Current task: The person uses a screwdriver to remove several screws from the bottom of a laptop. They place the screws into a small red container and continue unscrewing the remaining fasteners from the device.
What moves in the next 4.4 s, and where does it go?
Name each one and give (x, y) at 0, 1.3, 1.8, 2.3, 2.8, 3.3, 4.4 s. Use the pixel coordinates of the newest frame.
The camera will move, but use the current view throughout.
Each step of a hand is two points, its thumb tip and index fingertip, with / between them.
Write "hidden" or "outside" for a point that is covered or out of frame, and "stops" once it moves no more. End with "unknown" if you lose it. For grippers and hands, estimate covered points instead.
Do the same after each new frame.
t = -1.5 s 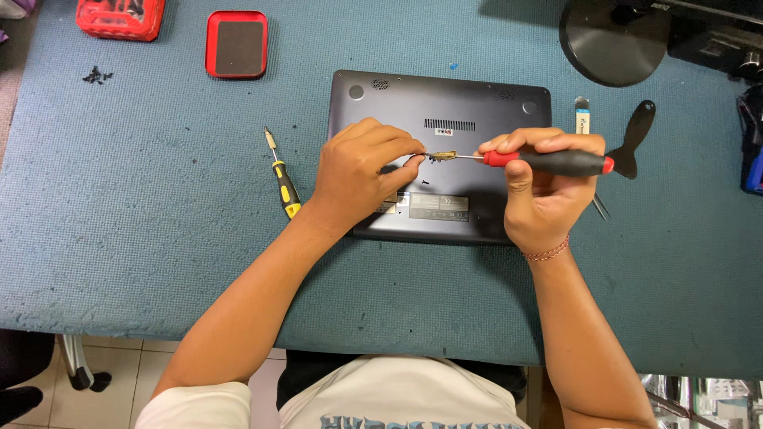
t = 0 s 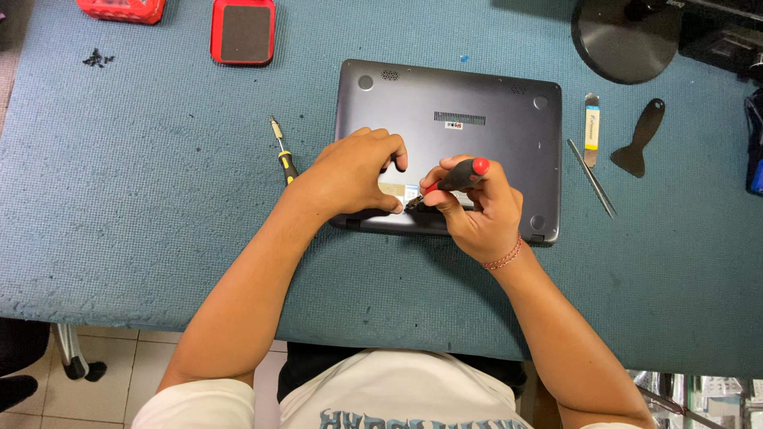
red and black screwdriver: (448, 182) (436, 183) (484, 159) (462, 165) (441, 177) (435, 187) (447, 180)
left hand: (396, 212)/(395, 171) (437, 167)/(453, 142) (408, 160)/(430, 152) (393, 199)/(395, 187) (423, 171)/(428, 161) (451, 192)/(461, 178) (428, 148)/(448, 97)
right hand: (429, 193)/(448, 164) (422, 201)/(434, 188) (452, 173)/(458, 160) (436, 177)/(442, 163) (421, 186)/(427, 173) (423, 199)/(440, 193) (422, 191)/(453, 184)

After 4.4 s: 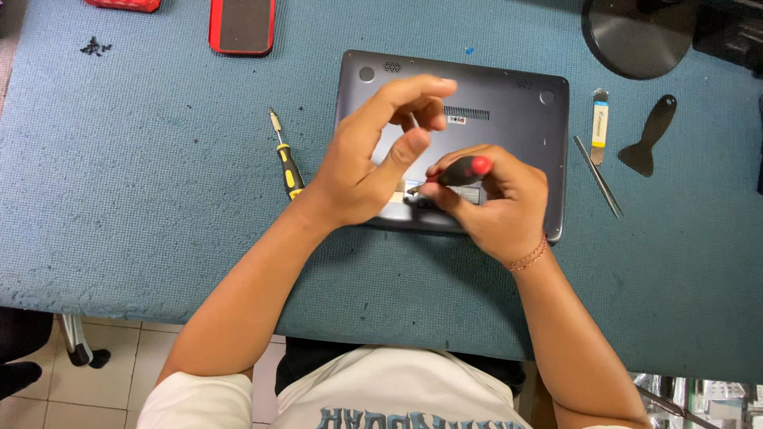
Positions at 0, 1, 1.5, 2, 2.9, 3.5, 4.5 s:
red and black screwdriver: (448, 176) (580, 130) (567, 164) (543, 188) (518, 72) (504, 71) (494, 58)
left hand: (428, 143)/(450, 90) (437, 154)/(431, 139) (423, 138)/(424, 137) (418, 137)/(420, 132) (406, 107)/(385, 70) (535, 80)/(536, 41) (520, 29)/outside
right hand: (422, 187)/(454, 180) (567, 127)/(582, 115) (564, 164)/(575, 151) (528, 189)/(548, 179) (502, 74)/(514, 60) (480, 100)/(488, 62) (481, 87)/(500, 61)

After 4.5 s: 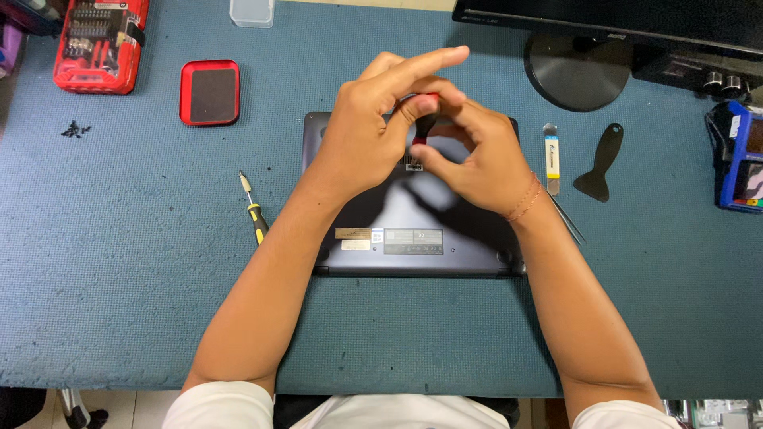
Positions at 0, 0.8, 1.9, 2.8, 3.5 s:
red and black screwdriver: (424, 122) (431, 122) (536, 66) (549, 60) (575, 60)
left hand: (437, 100)/(461, 53) (432, 94)/(449, 26) (440, 114)/(438, 110) (437, 108)/(442, 108) (444, 85)/(439, 83)
right hand: (423, 142)/(435, 119) (419, 144)/(424, 133) (524, 67)/(538, 48) (543, 53)/(557, 40) (588, 54)/(602, 37)

